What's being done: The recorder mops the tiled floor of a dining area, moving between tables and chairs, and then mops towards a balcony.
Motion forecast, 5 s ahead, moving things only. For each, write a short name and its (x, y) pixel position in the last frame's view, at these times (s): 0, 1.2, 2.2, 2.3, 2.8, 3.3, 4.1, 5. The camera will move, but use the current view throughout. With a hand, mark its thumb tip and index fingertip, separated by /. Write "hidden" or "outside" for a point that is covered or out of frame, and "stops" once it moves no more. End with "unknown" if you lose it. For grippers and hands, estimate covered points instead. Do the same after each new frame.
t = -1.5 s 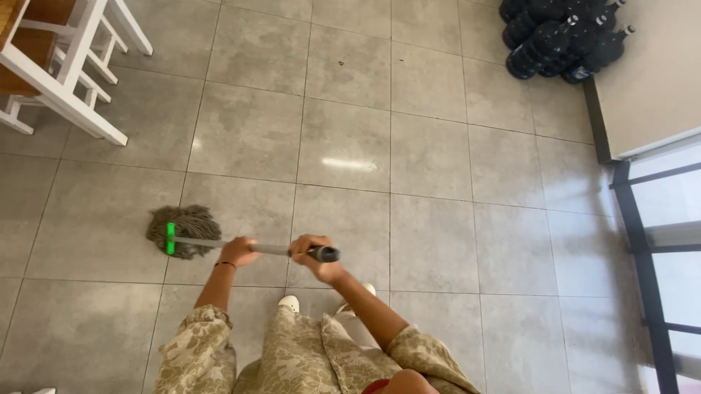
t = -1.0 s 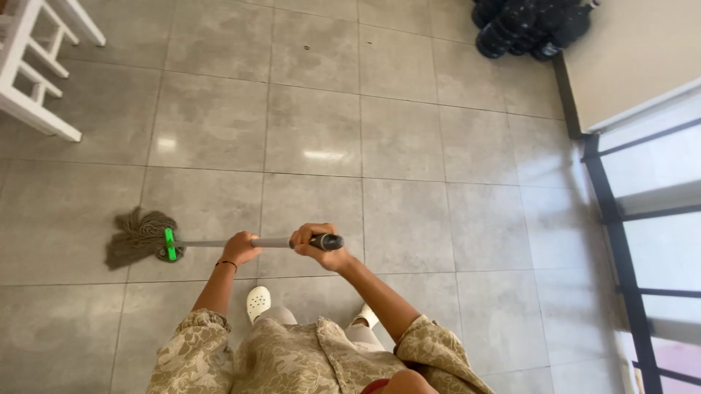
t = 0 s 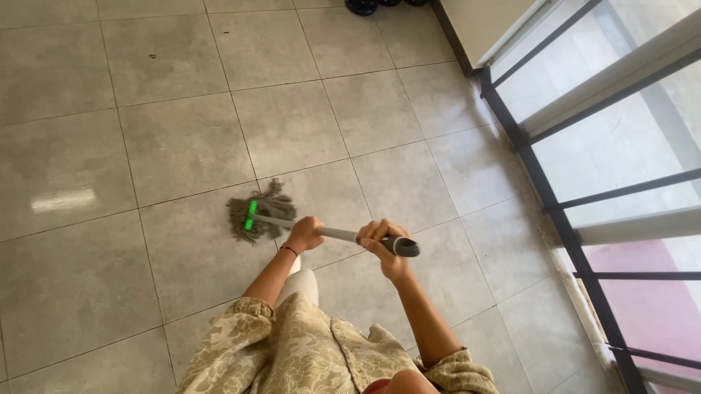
string mop with grey handle and green clamp: (288, 224) (367, 87) (440, 44) (451, 45) (382, 55) (377, 73) (445, 105) (498, 125)
left hand: (320, 234)/(317, 237) (390, 111)/(386, 116) (453, 67)/(450, 71) (466, 67)/(461, 72) (393, 82)/(390, 86) (384, 98)/(382, 100) (458, 125)/(457, 128) (492, 145)/(489, 147)
right hand: (365, 239)/(377, 245) (433, 44)/(442, 43) outside (503, 6)/(508, 7) (464, 19)/(470, 22) (458, 32)/(464, 30) (544, 62)/(554, 64) (599, 103)/(610, 103)

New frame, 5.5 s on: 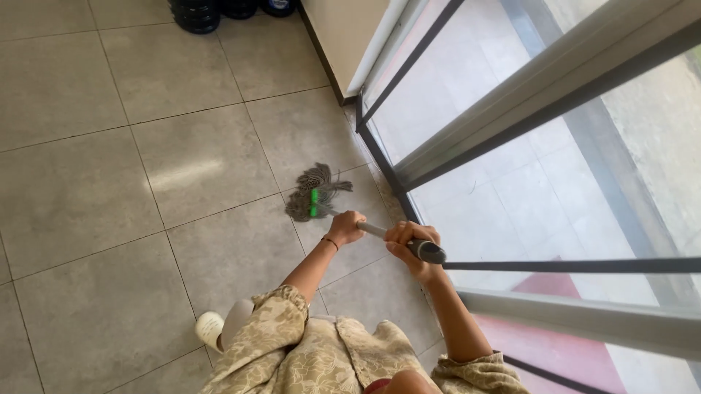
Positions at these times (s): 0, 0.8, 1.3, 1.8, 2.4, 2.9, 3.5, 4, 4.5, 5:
string mop with grey handle and green clamp: (333, 213) (258, 159) (364, 96) (287, 79) (403, 63) (336, 52) (397, 55) (384, 52) (427, 115) (350, 167)
left hand: (362, 227)/(359, 229) (293, 173)/(289, 175) (386, 128)/(383, 130) (309, 110)/(307, 113) (419, 98)/(418, 99) (348, 86)/(346, 87) (407, 96)/(406, 97) (381, 95)/(380, 90) (444, 154)/(439, 156) (370, 183)/(367, 189)
right hand: (388, 243)/(403, 249) (341, 141)/(351, 142) (409, 85)/(416, 87) (364, 60)/(372, 59) (480, 33)/(489, 34) (406, 46)/(413, 47) (461, 40)/(469, 44) (429, 60)/(436, 65) (497, 100)/(502, 104) (446, 147)/(452, 150)

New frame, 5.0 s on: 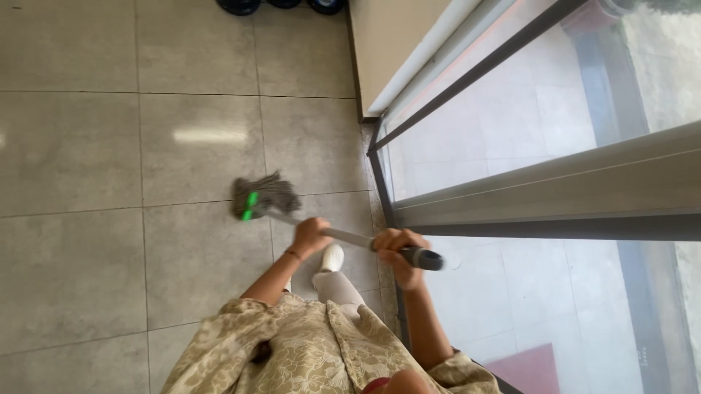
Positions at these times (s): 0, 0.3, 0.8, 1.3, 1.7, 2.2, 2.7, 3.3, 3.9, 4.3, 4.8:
string mop with grey handle and green clamp: (295, 222) (210, 262) (381, 265) (370, 301) (196, 341) (264, 352) (426, 350) outside outside outside outside
left hand: (330, 232)/(324, 238) (248, 260)/(246, 257) (409, 255)/(404, 262) (400, 289)/(399, 292) (241, 313)/(238, 312) (302, 325)/(302, 325) (440, 333)/(430, 337) (331, 378)/(326, 381) outside outside outside
right hand: (384, 251)/(392, 255) (297, 288)/(308, 289) (480, 302)/(488, 309) (480, 343)/(490, 353) (283, 376)/(292, 379) outside outside outside outside outside outside

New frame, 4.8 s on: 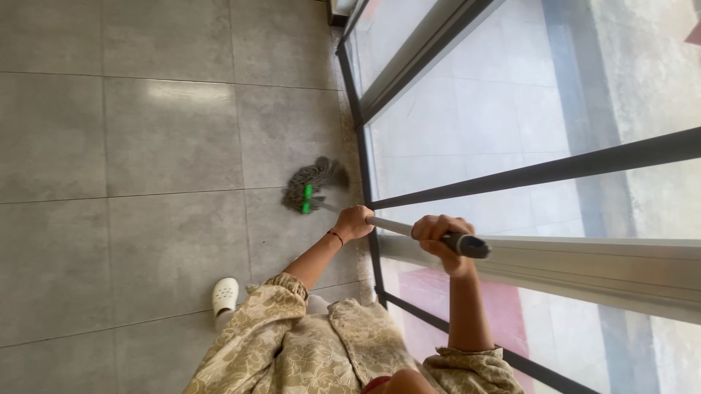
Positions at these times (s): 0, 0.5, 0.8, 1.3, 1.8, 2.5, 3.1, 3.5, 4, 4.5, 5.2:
string mop with grey handle and green clamp: (336, 211) (135, 257) (245, 252) (383, 232) (380, 176) (100, 225) outside (148, 239) (24, 222) outside outside
left hand: (371, 221)/(369, 226) (200, 256)/(198, 258) (287, 262)/(284, 263) (386, 266)/(385, 266) (399, 203)/(389, 198) (171, 217)/(160, 210) (97, 224)/(92, 220) (230, 221)/(232, 222) (148, 225)/(150, 224) outside (99, 286)/(110, 287)
right hand: (423, 242)/(436, 247) (228, 279)/(239, 279) (332, 312)/(344, 315) (442, 310)/(447, 322) (440, 229)/(444, 238) (174, 234)/(185, 236) (43, 260)/(53, 261) (134, 261)/(146, 270) (32, 259)/(19, 268) outside outside

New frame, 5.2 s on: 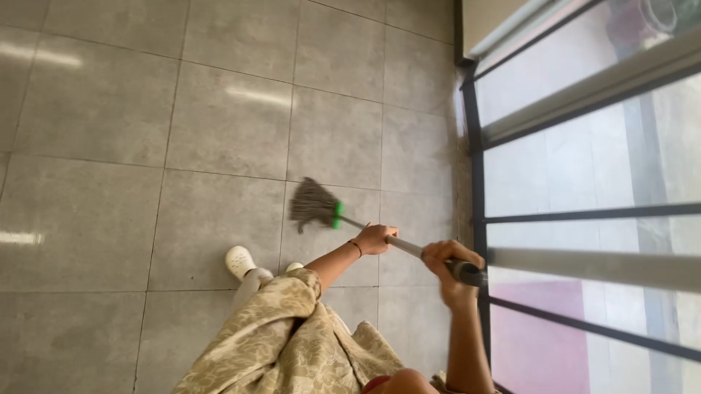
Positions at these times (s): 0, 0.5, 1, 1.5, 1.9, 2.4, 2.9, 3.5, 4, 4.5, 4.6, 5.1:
string mop with grey handle and green clamp: (359, 227) (275, 221) outside (65, 232) (201, 259) outside outside outside outside outside outside outside
left hand: (388, 241)/(393, 243) (327, 234)/(323, 235) (39, 198)/(30, 192) (161, 232)/(160, 231) (266, 265)/(262, 264) (116, 243)/(116, 246) outside (63, 297)/(72, 299) outside outside outside outside
right hand: (427, 257)/(433, 263) (365, 247)/(371, 254) outside (116, 264)/(128, 269) (175, 298)/(180, 306) (4, 278)/(16, 282) outside outside outside outside outside outside

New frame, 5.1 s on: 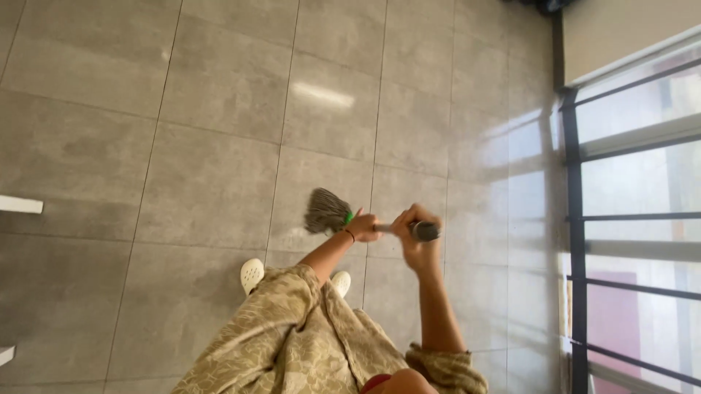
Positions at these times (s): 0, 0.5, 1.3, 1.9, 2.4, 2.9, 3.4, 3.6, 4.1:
string mop with grey handle and green clamp: (356, 223) (279, 240) (279, 282) (416, 308) (182, 334) (189, 366) (421, 378) (425, 389) outside
left hand: (381, 234)/(375, 238) (320, 237)/(320, 242) (303, 263)/(299, 262) (442, 302)/(436, 302) (230, 299)/(225, 301) (232, 326)/(228, 323) (433, 350)/(426, 352) (445, 369)/(440, 371) (276, 375)/(276, 375)
right hand: (395, 224)/(403, 230) (403, 242)/(410, 245) (383, 290)/(393, 293) (515, 348)/(528, 356) (284, 365)/(290, 366) outside outside outside outside

